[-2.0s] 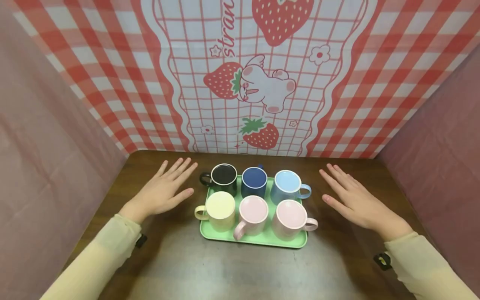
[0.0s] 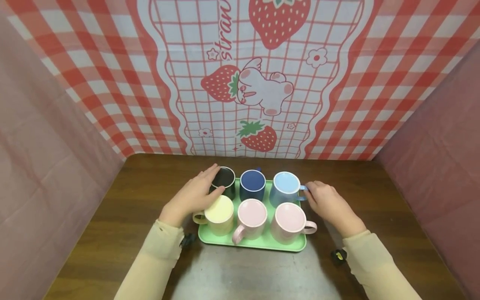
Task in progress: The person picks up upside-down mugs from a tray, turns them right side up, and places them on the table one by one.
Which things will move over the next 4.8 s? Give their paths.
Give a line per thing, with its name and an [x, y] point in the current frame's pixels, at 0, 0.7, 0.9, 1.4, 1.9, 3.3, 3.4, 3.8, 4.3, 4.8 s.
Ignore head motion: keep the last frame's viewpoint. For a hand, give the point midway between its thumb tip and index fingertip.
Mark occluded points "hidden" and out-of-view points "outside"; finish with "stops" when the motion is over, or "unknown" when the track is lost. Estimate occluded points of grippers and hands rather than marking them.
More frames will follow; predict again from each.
light blue mug: [286, 187] [297, 165] [290, 164] [291, 154] [283, 156] [264, 163] [262, 163] [258, 162] [258, 160] [226, 146]
left hand: [227, 177] [226, 177] [226, 176] [226, 177] [226, 177] [258, 182] [258, 183] [257, 186] [253, 181] [223, 165]
right hand: [309, 192] [324, 174] [314, 177] [292, 179] [272, 182] [256, 187] [255, 187] [254, 191] [256, 191] [282, 200]

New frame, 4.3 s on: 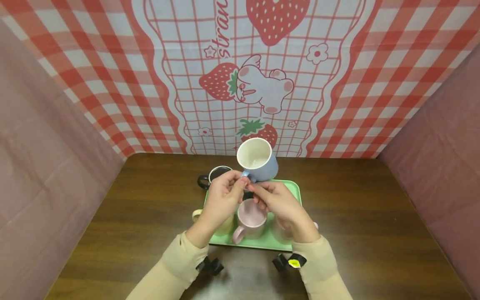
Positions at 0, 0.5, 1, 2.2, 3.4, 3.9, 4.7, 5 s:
light blue mug: [257, 159] [225, 146] [188, 138] [169, 153] [168, 158] stops
left hand: [253, 181] [222, 165] [190, 155] [173, 162] [172, 167] stops
right hand: [256, 191] [282, 200] [285, 208] [290, 218] stops

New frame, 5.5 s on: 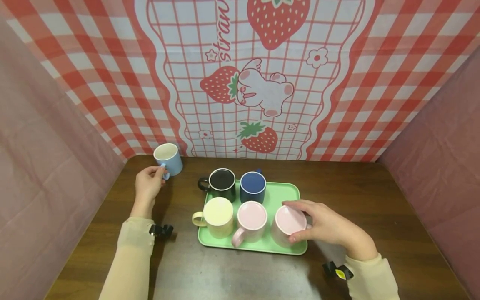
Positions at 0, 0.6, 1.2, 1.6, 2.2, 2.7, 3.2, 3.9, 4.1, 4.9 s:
left hand: [169, 168] [162, 159] [194, 161] [205, 173] [210, 180] stops

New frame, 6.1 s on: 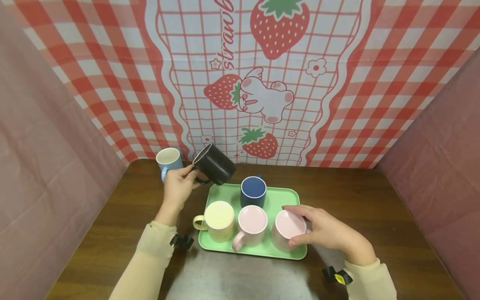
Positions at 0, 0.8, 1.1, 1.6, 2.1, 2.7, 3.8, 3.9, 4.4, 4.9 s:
black mug: [215, 164] [222, 150] [227, 145] [229, 146] [234, 149] [241, 150] [247, 150] stops
left hand: [203, 167] [222, 166] [228, 162] [231, 164] [236, 166] [242, 168] [251, 170] [251, 170] [253, 172] [255, 176]
right hand: [290, 225] [290, 225] [289, 225] [290, 225] [290, 224] [283, 202] [254, 174] [253, 173] stops

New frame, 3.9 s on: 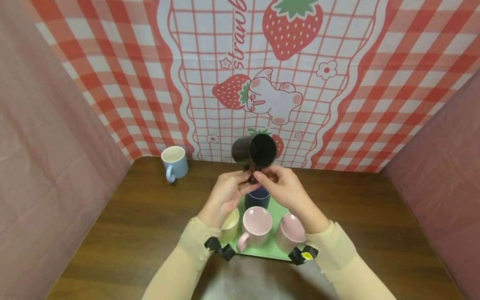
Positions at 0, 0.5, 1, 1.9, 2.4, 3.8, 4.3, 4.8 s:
black mug: [254, 151] [254, 150] [255, 151] [269, 147] [302, 142] [341, 159] [347, 170] [345, 172]
left hand: [258, 171] [260, 173] [262, 177] [259, 181] [244, 197] [243, 212] stops
right hand: [260, 175] [259, 174] [258, 173] [276, 168] [307, 162] [345, 170] [350, 179] [348, 181]

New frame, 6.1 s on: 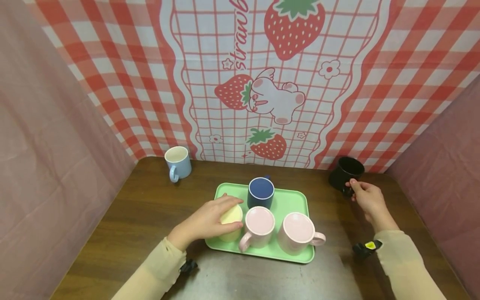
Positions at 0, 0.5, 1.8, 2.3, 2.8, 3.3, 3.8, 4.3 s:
right hand: [351, 182] [354, 183] [303, 204] [287, 215] [288, 222] [292, 227] stops

